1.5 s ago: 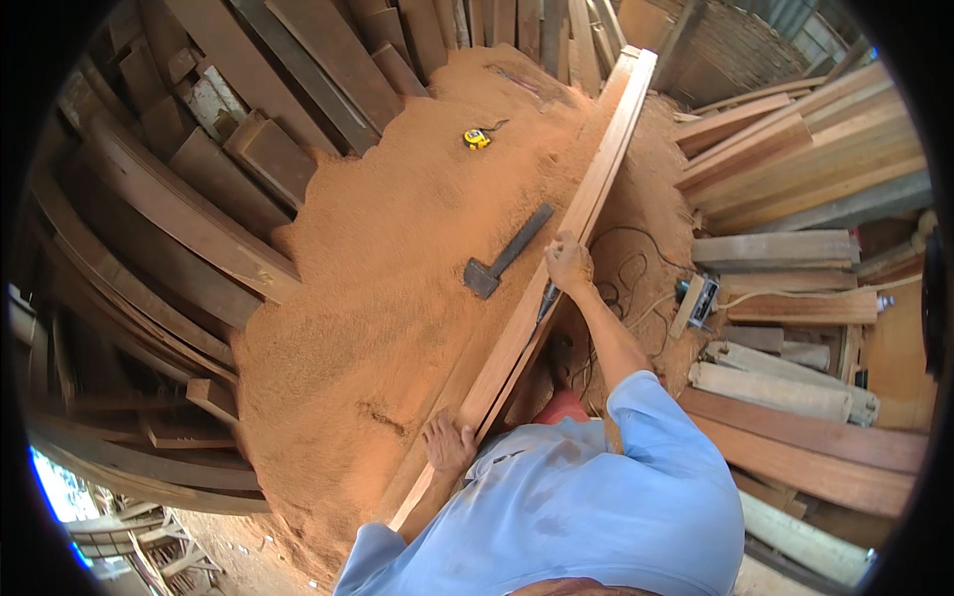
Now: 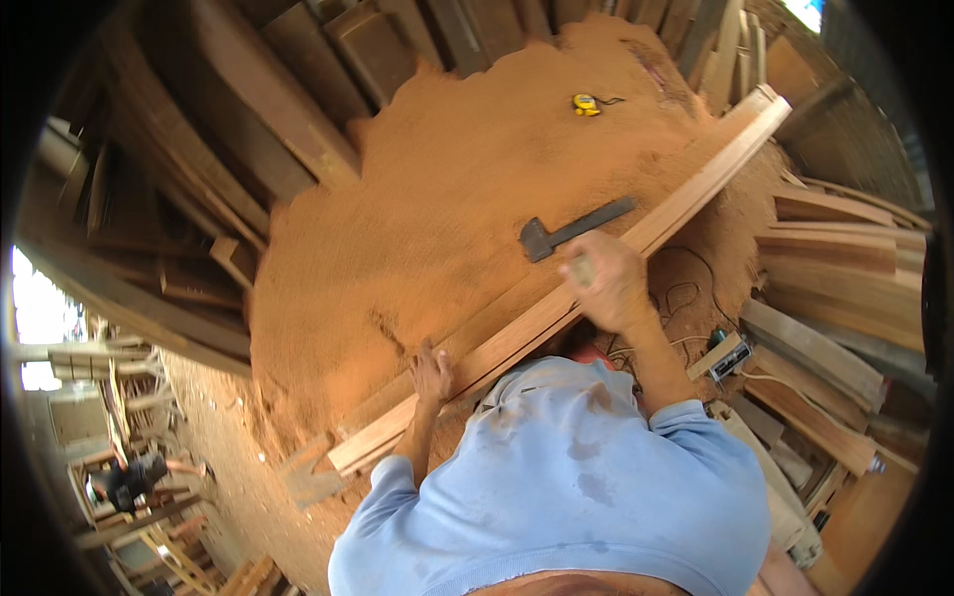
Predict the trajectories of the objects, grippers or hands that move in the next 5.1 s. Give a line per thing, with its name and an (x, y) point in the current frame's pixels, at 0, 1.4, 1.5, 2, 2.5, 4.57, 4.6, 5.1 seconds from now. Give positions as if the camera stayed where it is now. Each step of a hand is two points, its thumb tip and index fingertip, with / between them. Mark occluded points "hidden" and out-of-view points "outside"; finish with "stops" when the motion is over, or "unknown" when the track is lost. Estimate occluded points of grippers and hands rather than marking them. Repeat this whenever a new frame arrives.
chisel with dark handle and pale worn end: (578, 276) (548, 349) (546, 347) (567, 245) (659, 157) (771, 96) (772, 96) (774, 108)
dark hatchet-like hammer: (571, 231) (571, 231) (575, 230) (659, 102) (796, 150) (864, 118) stops
long pale wooden plank with split edge: (544, 320) (615, 247) stops
left hand: (445, 354)/(426, 339) (563, 327)/(536, 302) (564, 328)/(537, 301) (594, 245)/(575, 224) (680, 156)/(673, 147) (786, 104)/(785, 94) (787, 104)/(786, 95) (790, 112)/(789, 107)
right hand: (565, 266)/(574, 252) (613, 234)/(604, 223) (613, 233)/(607, 222) (681, 176)/(683, 176) (772, 174)/(775, 174) (846, 110)/(849, 109) (846, 109)/(848, 109) (848, 101)/(851, 100)

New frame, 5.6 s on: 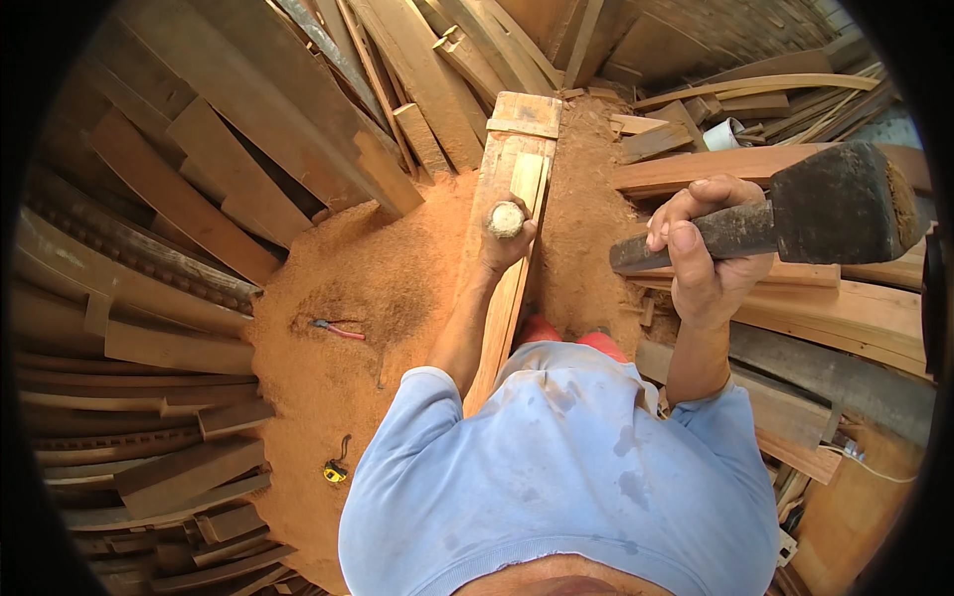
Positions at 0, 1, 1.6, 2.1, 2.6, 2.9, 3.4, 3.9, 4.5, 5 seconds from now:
chisel with dark handle and pale worn end: (507, 221) (511, 234) (520, 231) (540, 227) (560, 223) (548, 231) (527, 244) (543, 266) (528, 251) (548, 191)
dark hatchet-like hammer: (768, 226) (568, 215) (586, 205) (509, 183) (427, 282) (412, 335) stops
long pale wooden plank with split edge: (499, 335) (499, 335) (499, 335) (499, 335) (485, 399) (486, 374) (503, 297) stops
left hand: (531, 223)/(522, 215) (540, 229)/(534, 220) (539, 228)/(526, 221) (523, 312)/(494, 303) (526, 305)/(499, 297) (518, 307)/(489, 304) (514, 308)/(485, 308) (505, 307)/(484, 312) (513, 309)/(484, 302) (519, 312)/(488, 307)
right hand: (676, 221)/(696, 182) (596, 248)/(599, 224) (597, 246)/(605, 227) (490, 204)/(499, 200) (396, 296)/(407, 295) (463, 248)/(471, 231) (520, 250)/(518, 245) (531, 268)/(531, 266) (510, 245)/(514, 236) (526, 159)/(532, 158)

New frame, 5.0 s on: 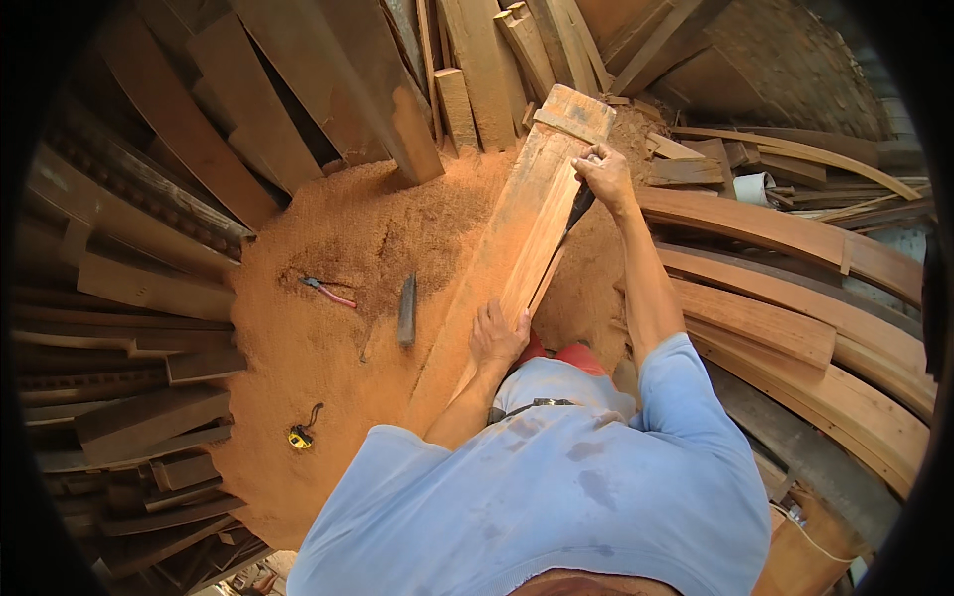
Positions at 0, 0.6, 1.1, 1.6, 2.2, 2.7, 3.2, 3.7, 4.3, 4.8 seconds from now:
chisel with dark handle and pale worn end: (583, 198) (556, 288) (574, 195) (579, 205) (567, 207) (577, 225) (600, 247) (574, 189) (581, 224) (579, 222)
long pale wooden plank with split edge: (516, 295) (516, 298) (518, 290) (518, 292) (478, 380) (494, 367) (509, 368) (498, 351) (521, 286) (518, 289)
left hand: (525, 314)/(494, 301) (506, 309)/(479, 308) (516, 313)/(490, 301) (516, 309)/(497, 304) (531, 266)/(505, 268) (515, 262)/(504, 274) (520, 259)/(507, 268) (509, 260)/(502, 273) (492, 289)/(490, 302) (487, 292)/(485, 306)
right hand: (575, 163)/(581, 164) (559, 276)/(567, 269) (562, 195)/(571, 192) (569, 199)/(577, 185) (562, 207)/(558, 204) (580, 207)/(579, 205) (614, 240)/(609, 236) (574, 159)/(571, 156) (579, 204)/(581, 196) (582, 214)/(585, 207)

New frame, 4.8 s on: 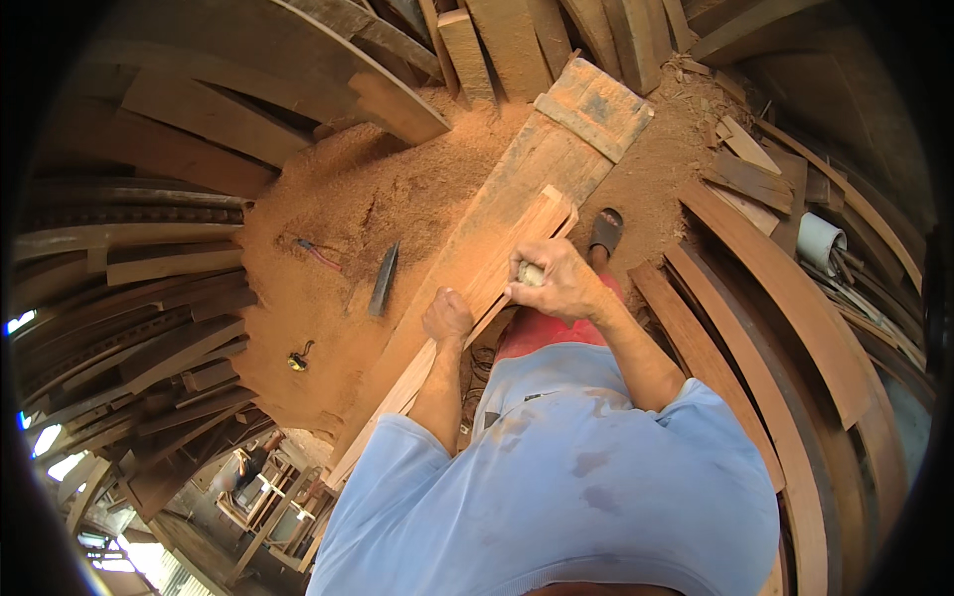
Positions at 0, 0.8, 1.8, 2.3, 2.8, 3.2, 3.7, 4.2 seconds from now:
chisel with dark handle and pale worn end: (528, 277) (495, 299) (527, 268) (457, 338) (480, 289) (499, 225) (524, 203) (521, 202)
long pale wooden plank with split edge: (477, 298) (476, 302) (473, 301) (468, 312) (470, 344) stops
left hand: (450, 291)/(451, 297) (459, 273)/(460, 275) (463, 271)/(458, 268) (467, 273)/(465, 256) (540, 270)/(530, 239) (542, 228)/(525, 188) (572, 205)/(564, 191) (539, 208)/(555, 178)
right hand: (511, 292)/(522, 280) (488, 303)/(500, 301) (527, 222)/(537, 222) (417, 363)/(422, 355) (458, 280)/(462, 273) (448, 255)/(463, 214) (617, 260)/(613, 245) (484, 262)/(508, 228)

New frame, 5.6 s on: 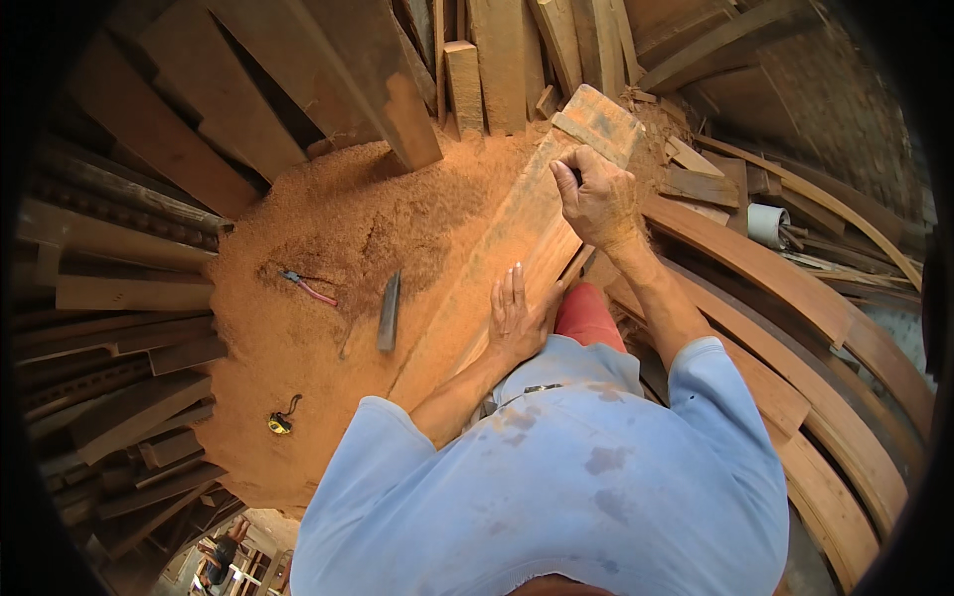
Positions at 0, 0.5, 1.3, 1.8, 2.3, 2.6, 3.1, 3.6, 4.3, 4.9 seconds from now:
chisel with dark handle and pale worn end: (575, 182) (604, 166) (576, 177) (620, 193) (619, 209) (608, 193) (634, 169) (618, 199) (611, 279) (615, 289)
long pale wooden plank with split edge: (543, 276) (552, 271) (544, 274) (546, 275) (545, 279) (523, 290) (536, 290) (527, 288) stops
left hand: (545, 311)/(561, 282) (539, 309)/(559, 279) (538, 314)/(561, 282) (537, 310)/(561, 280) (537, 304)/(536, 268) (520, 310)/(490, 287) (544, 332)/(506, 297) (528, 320)/(500, 294) (518, 301)/(493, 289) (524, 309)/(496, 298)
right hand: (556, 165)/(569, 169) (582, 148)/(592, 157) (558, 160)/(573, 166) (617, 129)/(624, 136) (601, 191)/(608, 194) (590, 176)/(603, 182) (611, 154)/(623, 162) (621, 149)/(626, 151) (629, 262)/(629, 253) (634, 277)/(635, 270)

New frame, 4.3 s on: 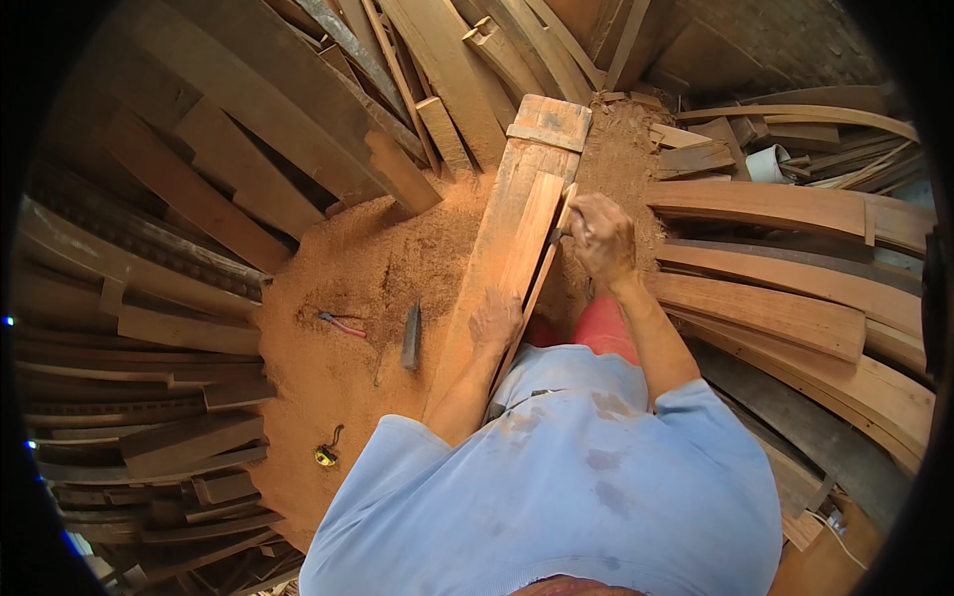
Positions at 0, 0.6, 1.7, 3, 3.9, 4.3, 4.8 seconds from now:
chisel with dark handle and pale worn end: (566, 231) (571, 237) (559, 206) (525, 242) (483, 239) (373, 347) (378, 449)
long pale wooden plank with split edge: (517, 283) (522, 286) (515, 324) (484, 381) (484, 357) stops
left hand: (517, 297)/(495, 293) (523, 302)/(499, 300) (497, 321)/(480, 317) (495, 303)/(492, 310) (503, 274)/(484, 233) (394, 356)/(387, 348) (382, 442)/(380, 438)
right hand: (577, 211)/(573, 202) (585, 221)/(581, 213) (544, 224)/(543, 200) (510, 242)/(514, 226) (453, 218)/(465, 181) (421, 315)/(419, 290) (422, 334)/(430, 319)

